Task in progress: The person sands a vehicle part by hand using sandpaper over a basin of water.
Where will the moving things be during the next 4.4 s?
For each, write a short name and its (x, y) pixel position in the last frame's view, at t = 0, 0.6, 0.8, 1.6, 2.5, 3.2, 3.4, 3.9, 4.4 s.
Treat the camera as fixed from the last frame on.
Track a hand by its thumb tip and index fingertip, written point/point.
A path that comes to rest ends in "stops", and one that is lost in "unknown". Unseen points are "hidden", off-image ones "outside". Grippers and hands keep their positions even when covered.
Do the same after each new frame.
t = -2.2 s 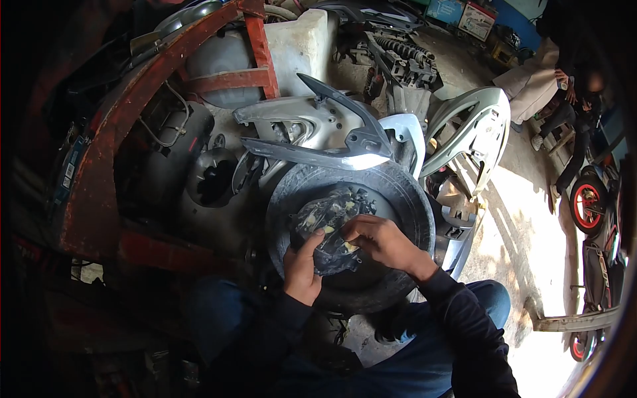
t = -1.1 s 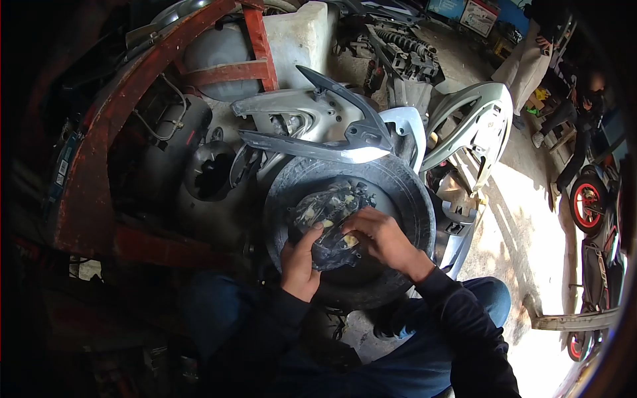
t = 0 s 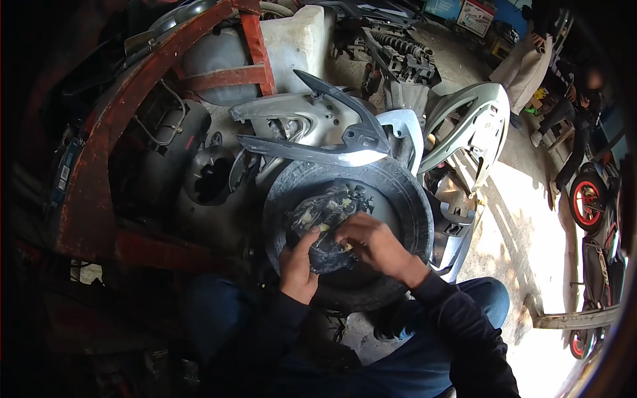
right hand: (355, 246)/(341, 238) (355, 239)/(348, 231) (355, 239)/(348, 230) (355, 243)/(344, 235) (354, 243)/(344, 233) (348, 245)/(343, 228) (351, 241)/(348, 224) (351, 242)/(345, 233) (357, 255)/(340, 236)

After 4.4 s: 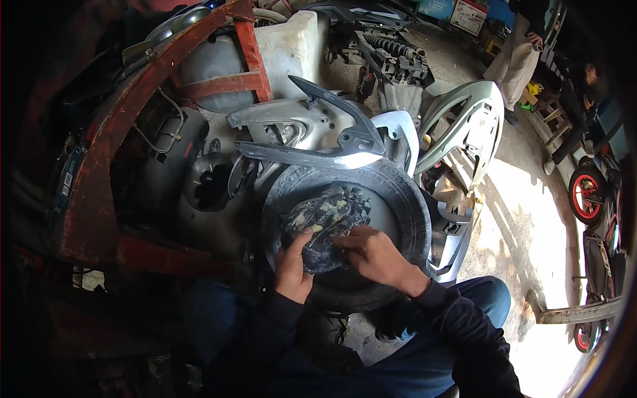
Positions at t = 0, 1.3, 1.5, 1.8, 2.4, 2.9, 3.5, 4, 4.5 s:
small piece of dark sandpaper: (339, 246) (364, 236) (367, 239) (372, 244) (347, 240) (338, 237) (330, 240) (331, 234) (331, 229)
left hand: (310, 231)/(308, 224) (298, 225)/(298, 219) (299, 229)/(299, 221) (301, 232)/(299, 223) (313, 234)/(308, 226) (306, 231)/(304, 224) (306, 229)/(306, 223) (301, 226)/(305, 224) (299, 227)/(304, 223)
right hand: (353, 255)/(336, 237) (363, 241)/(363, 232) (367, 240)/(367, 239) (370, 243)/(370, 238) (354, 245)/(343, 233) (341, 243)/(334, 236) (336, 244)/(329, 237) (335, 242)/(329, 232) (339, 240)/(330, 221)

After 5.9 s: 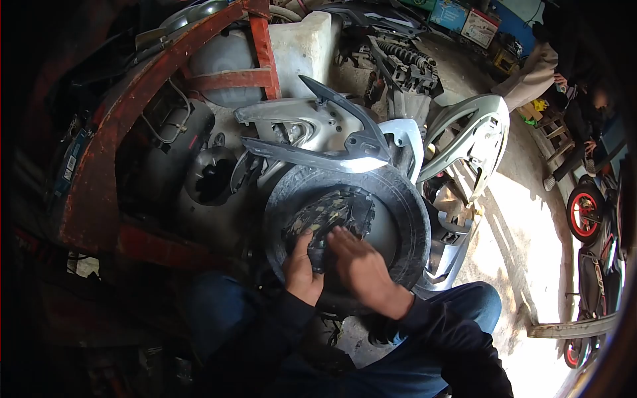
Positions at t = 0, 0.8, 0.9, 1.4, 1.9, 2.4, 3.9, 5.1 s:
small piece of dark sandpaper: (332, 236) (343, 223) (333, 236) (327, 233) (331, 228) (336, 226) (342, 222) (339, 228)
left hand: (306, 231)/(312, 227) (305, 226)/(311, 223) (303, 227)/(308, 225) (301, 226)/(307, 222) (303, 225)/(309, 222) (308, 222)/(308, 221) (310, 216)/(311, 216) (302, 219)/(309, 216)
right hand: (342, 257)/(334, 234) (346, 243)/(344, 220) (341, 259)/(333, 234) (334, 254)/(328, 235) (335, 246)/(331, 227) (340, 241)/(337, 221) (345, 234)/(341, 215) (342, 242)/(337, 225)

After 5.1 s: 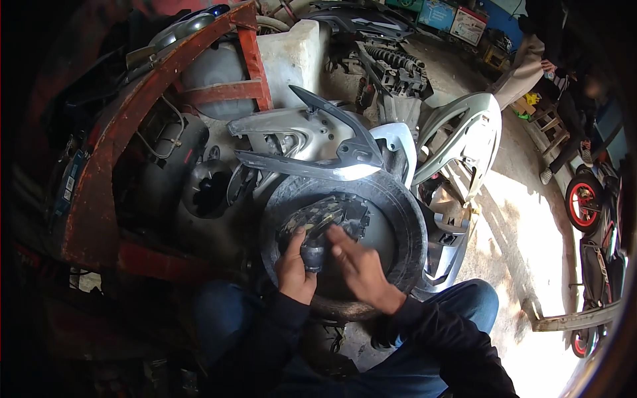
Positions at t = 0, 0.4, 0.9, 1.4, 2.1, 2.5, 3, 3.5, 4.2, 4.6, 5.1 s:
small piece of dark sandpaper: (331, 237) (322, 239) (344, 221) (338, 224) (339, 223) (333, 231) (339, 228) (338, 227) (341, 222) (331, 233) (334, 229)
right hand: (336, 250)/(330, 234) (328, 253)/(323, 237) (343, 228)/(341, 215) (338, 232)/(336, 218) (341, 231)/(339, 218) (335, 243)/(332, 229) (340, 238)/(338, 225) (338, 237)/(336, 225) (339, 235)/(336, 223) (333, 242)/(331, 232) (335, 238)/(332, 227)

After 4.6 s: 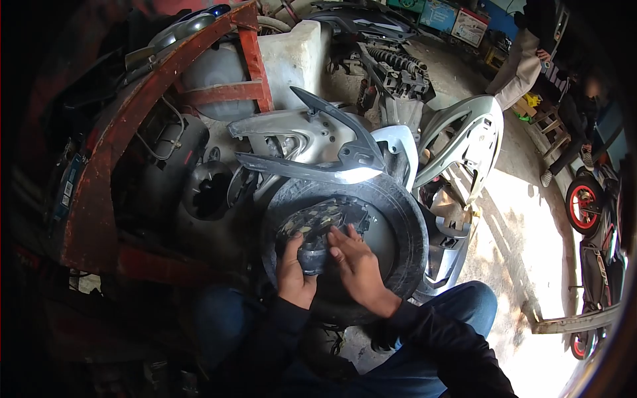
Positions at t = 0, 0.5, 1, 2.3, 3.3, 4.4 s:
small piece of dark sandpaper: (332, 239) (336, 235) (339, 229) (347, 231) (345, 232) (347, 225)
right hand: (334, 247)/(332, 237) (336, 244)/(334, 233) (338, 239)/(335, 228) (348, 253)/(342, 230) stops

